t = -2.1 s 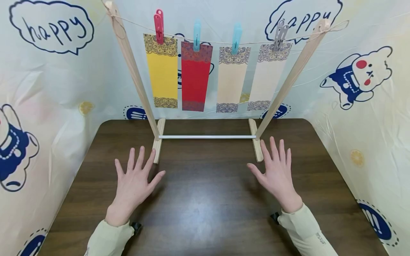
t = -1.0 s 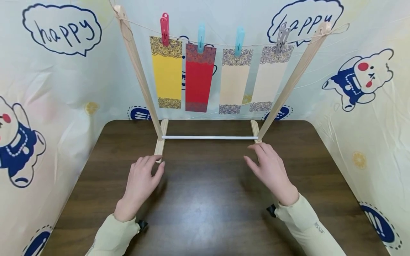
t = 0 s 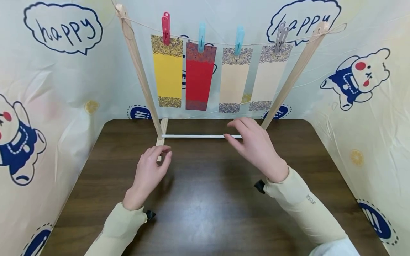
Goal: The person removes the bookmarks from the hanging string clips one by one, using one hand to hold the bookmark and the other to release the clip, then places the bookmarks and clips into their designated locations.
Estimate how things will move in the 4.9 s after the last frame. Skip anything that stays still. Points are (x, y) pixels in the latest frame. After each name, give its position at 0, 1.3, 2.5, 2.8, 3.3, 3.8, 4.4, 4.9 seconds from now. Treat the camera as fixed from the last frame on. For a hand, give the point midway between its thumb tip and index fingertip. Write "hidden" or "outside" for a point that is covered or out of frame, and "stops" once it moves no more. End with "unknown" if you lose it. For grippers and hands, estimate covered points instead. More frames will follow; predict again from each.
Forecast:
left hand: (164, 152) (153, 106) (151, 84) (154, 85) (156, 87) stops
right hand: (221, 131) (185, 73) (162, 15) (159, 15) (156, 19) (157, 19) (158, 20) (158, 15)

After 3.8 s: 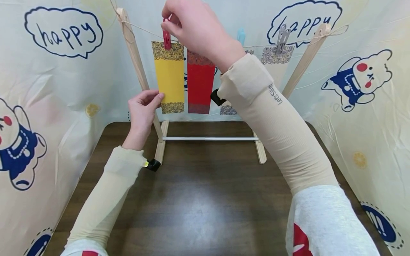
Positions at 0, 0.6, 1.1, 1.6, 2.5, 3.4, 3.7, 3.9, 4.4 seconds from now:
yellow bookmark: (170, 78) (169, 78) (170, 78) (167, 79) (166, 84) (170, 98) (170, 104) (172, 107) (174, 115)
red clothespin: (167, 34) (167, 34) (166, 32) (165, 26) (173, 28) (202, 51) (209, 59) (213, 65) (224, 81)
left hand: (157, 92) (156, 92) (156, 92) (154, 94) (152, 99) (154, 111) (154, 116) (155, 120) (157, 126)
right hand: (157, 22) (159, 23) (158, 18) (157, 12) (166, 14) (196, 47) (205, 55) (211, 63) (222, 79)

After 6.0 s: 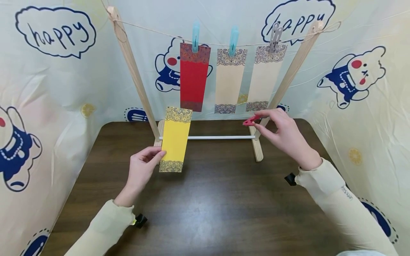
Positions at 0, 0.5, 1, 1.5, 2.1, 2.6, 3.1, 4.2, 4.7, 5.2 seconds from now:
yellow bookmark: (175, 140) (174, 146) (173, 151) (172, 155) (171, 161) (168, 166) (168, 168) stops
red clothespin: (252, 120) (255, 131) (257, 142) (255, 148) (256, 155) (254, 157) (254, 160) (254, 164) stops
left hand: (159, 150) (158, 156) (158, 160) (158, 163) (157, 168) (154, 171) (154, 173) (151, 177) (154, 172) (155, 170)
right hand: (251, 122) (255, 133) (255, 142) (255, 150) (256, 157) (255, 161) (254, 164) (254, 167) stops

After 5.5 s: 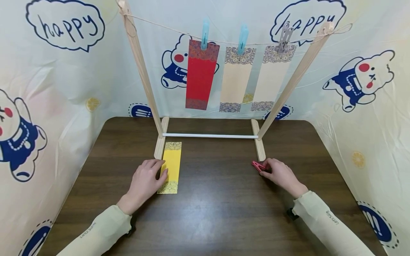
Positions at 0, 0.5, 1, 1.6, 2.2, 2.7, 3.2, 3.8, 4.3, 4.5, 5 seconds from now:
left hand: (159, 167) (160, 166) (161, 165) (165, 164) (170, 159) (175, 153) (178, 146) (182, 140) (184, 132) (182, 128) (181, 117)
right hand: (257, 171) (256, 170) (254, 163) (249, 158) (246, 153) (246, 145) (245, 137) (244, 127) (243, 117) (243, 112) (237, 95)

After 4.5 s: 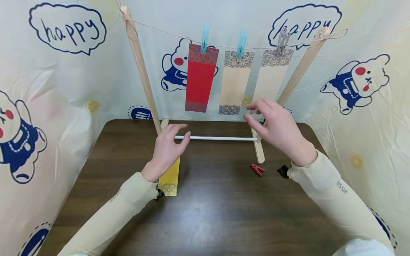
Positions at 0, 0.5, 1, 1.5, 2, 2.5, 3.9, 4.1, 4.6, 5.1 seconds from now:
left hand: (182, 130) (181, 119) (179, 108) (177, 98) (179, 94) (182, 94) (186, 98) stops
right hand: (242, 114) (236, 98) (225, 75) (213, 48) (208, 30) (203, 32) (198, 29) stops

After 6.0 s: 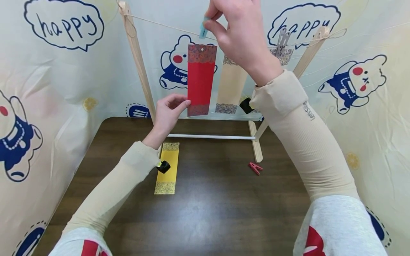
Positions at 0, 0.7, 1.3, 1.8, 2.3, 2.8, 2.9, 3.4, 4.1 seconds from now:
red bookmark: (201, 81) (198, 87) (196, 93) (196, 99) (197, 106) (199, 113) (200, 114) (202, 123) (200, 138)
light blue clothespin: (204, 28) (216, 39) (225, 56) (231, 70) (235, 80) (236, 91) (236, 93) (242, 105) (248, 120)
left hand: (183, 98) (181, 104) (180, 110) (180, 116) (180, 122) (182, 129) (182, 131) (184, 139) (182, 152)
right hand: (199, 15) (214, 29) (222, 52) (228, 68) (232, 80) (233, 90) (233, 92) (239, 100) (245, 117)

